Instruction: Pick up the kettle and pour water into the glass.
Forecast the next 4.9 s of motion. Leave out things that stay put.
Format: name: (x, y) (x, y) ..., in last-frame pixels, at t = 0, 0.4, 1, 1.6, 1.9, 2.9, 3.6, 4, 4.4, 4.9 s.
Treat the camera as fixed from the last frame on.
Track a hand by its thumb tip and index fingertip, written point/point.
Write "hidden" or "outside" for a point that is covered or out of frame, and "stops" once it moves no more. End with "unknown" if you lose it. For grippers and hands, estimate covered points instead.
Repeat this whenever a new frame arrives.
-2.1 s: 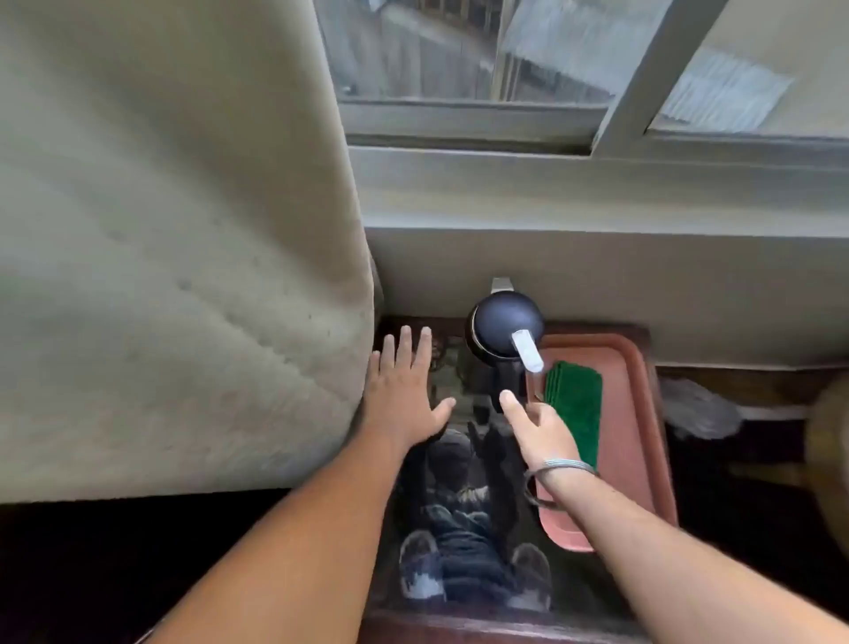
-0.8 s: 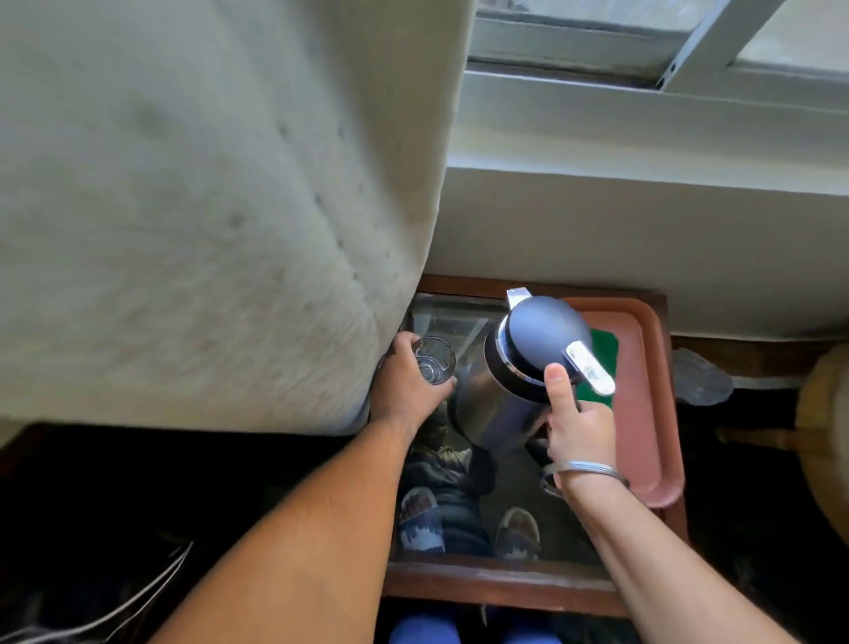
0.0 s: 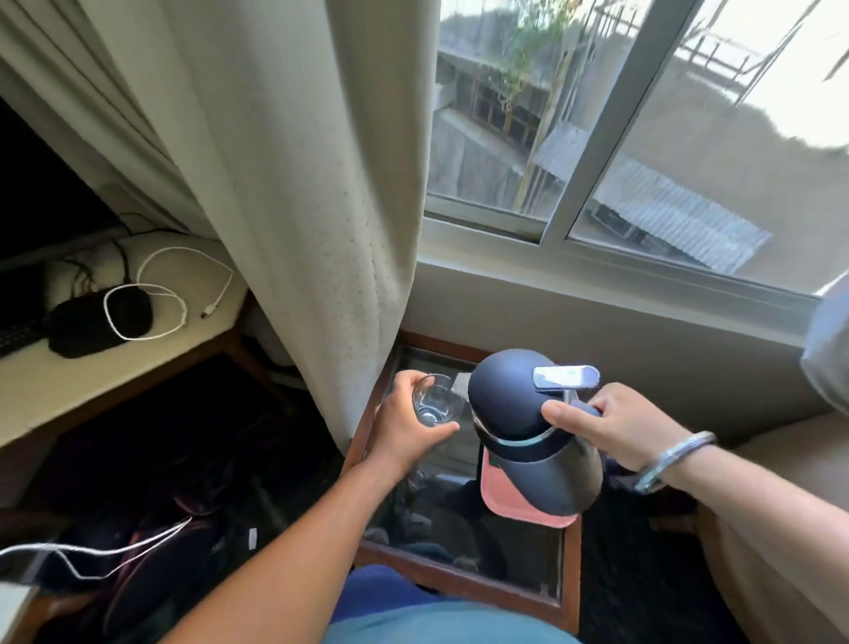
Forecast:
steel kettle with black lid: (533, 428) (552, 414) (581, 395) (588, 370) (595, 357) (597, 340) (620, 328) (624, 327) (623, 321) (625, 306)
clear drinking glass: (436, 402) (453, 383) (463, 366) (472, 361) (473, 358) (481, 359) (486, 358) (488, 359) (488, 357) (491, 351)
left hand: (458, 428)/(427, 381) (480, 408)/(455, 354) (484, 400)/(469, 337) (490, 395)/(470, 329) (493, 387)/(480, 331) (501, 388)/(489, 333) (505, 388)/(489, 330) (506, 387)/(486, 326) (506, 386)/(484, 326) (509, 380)/(488, 320)
right hand: (535, 410)/(617, 441) (536, 385)/(636, 407) (529, 355)/(644, 361) (524, 341)/(644, 320) (522, 334)/(639, 314) (526, 343)/(631, 286) (544, 343)/(664, 289) (548, 345)/(679, 290) (547, 338)/(673, 283) (551, 319)/(678, 263)

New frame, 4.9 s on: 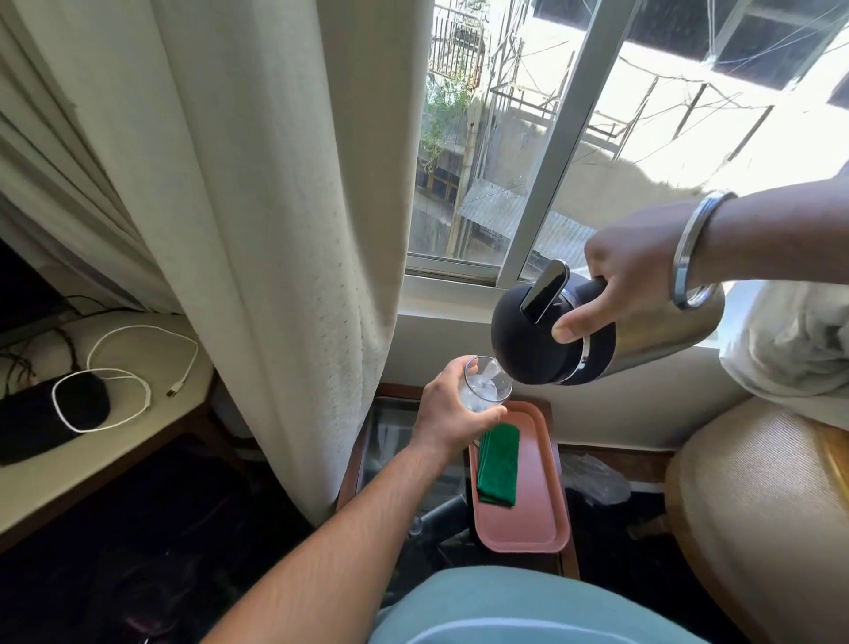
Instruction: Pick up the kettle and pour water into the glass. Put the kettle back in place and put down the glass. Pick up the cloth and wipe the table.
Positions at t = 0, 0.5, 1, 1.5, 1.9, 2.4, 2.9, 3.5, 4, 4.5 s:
steel kettle with black lid: (605, 325) (604, 326) (589, 356) (547, 405) (520, 415) (477, 402) (460, 386) (455, 389) stops
clear drinking glass: (484, 384) (486, 378) (487, 381) (460, 405) (421, 416) (405, 408) (407, 395) (405, 398) (397, 399) (397, 399)
folded green cloth: (497, 465) (497, 465) (497, 465) (497, 465) (497, 465) (497, 465) (497, 465) (497, 465) (497, 465) (478, 453)
left hand: (504, 408)/(474, 356) (507, 401)/(477, 353) (505, 406)/(473, 359) (483, 427)/(450, 386) (442, 437)/(414, 402) (417, 425)/(398, 399) (416, 411)/(401, 386) (414, 412)/(398, 387) (406, 477)/(385, 446) (387, 480)/(373, 455)
right hand: (557, 342)/(634, 289) (562, 337)/(639, 291) (566, 321)/(642, 300) (568, 360)/(612, 388) (554, 379)/(577, 432) (492, 402)/(495, 440) (468, 385)/(474, 417) (455, 394)/(461, 422) (485, 464)/(504, 444) (492, 462)/(494, 454)

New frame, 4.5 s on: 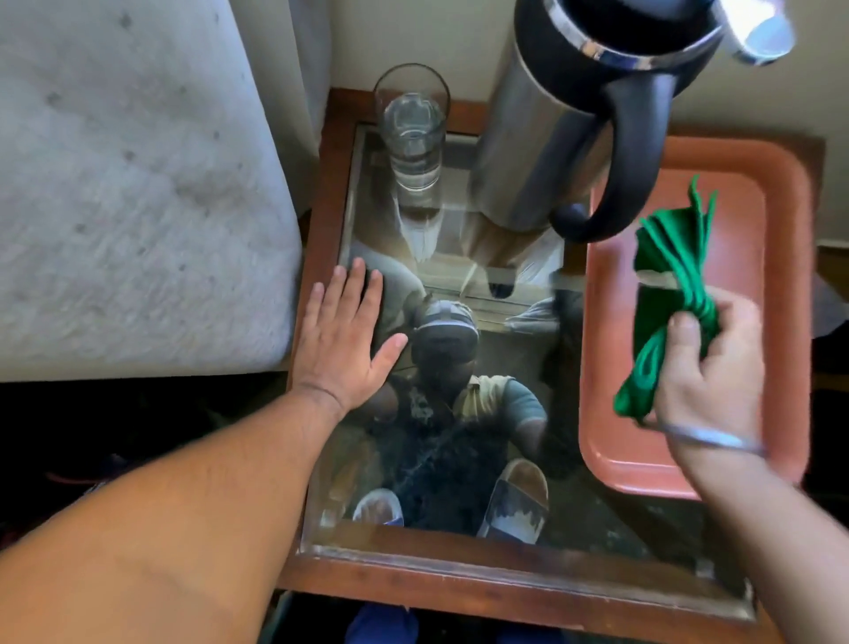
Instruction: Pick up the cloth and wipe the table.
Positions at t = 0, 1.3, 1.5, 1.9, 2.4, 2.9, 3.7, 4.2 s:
folded green cloth: (667, 303) (466, 328) (500, 388) (470, 519) (472, 406) (500, 345) (498, 519) (495, 371)
right hand: (687, 316)/(691, 295) (422, 342)/(423, 287) (468, 394)/(469, 343) (437, 559)/(407, 502) (435, 432)/(431, 363) (458, 360)/(472, 294) (449, 544)/(443, 485) (449, 370)/(463, 320)

